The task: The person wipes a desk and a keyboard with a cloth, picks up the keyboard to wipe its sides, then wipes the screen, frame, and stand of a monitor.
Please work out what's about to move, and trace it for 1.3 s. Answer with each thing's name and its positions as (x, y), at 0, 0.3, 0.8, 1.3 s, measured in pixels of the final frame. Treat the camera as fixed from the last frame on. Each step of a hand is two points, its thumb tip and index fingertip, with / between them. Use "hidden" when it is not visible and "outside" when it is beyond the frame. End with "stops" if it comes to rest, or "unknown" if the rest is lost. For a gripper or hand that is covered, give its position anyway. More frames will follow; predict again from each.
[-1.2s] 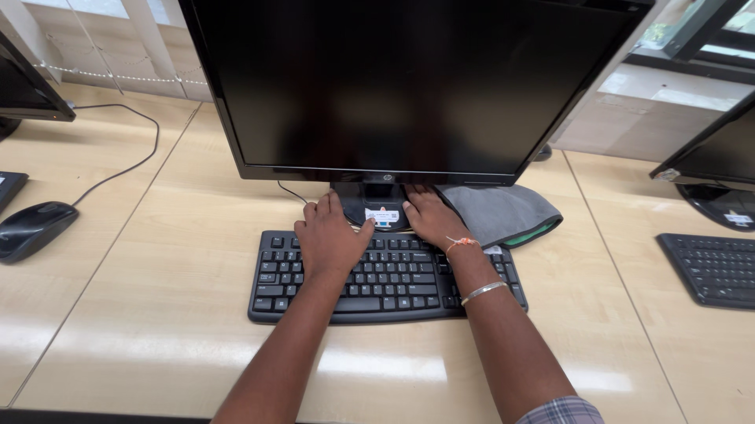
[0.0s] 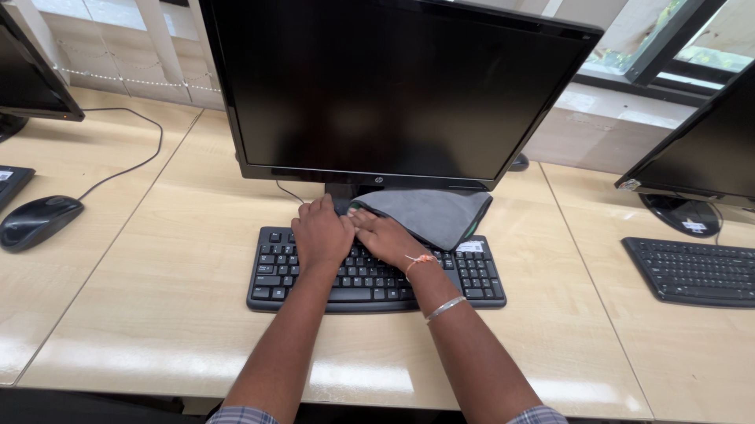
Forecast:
grey cloth with green lining: (427, 214) (411, 209) (411, 208) (419, 212)
left hand: (342, 217)/(325, 196) (331, 209)/(317, 188) (329, 201)/(321, 190) (330, 212)/(321, 193)
right hand: (359, 229)/(350, 215) (337, 212)/(331, 199) (328, 195)/(328, 192) (363, 234)/(362, 228)

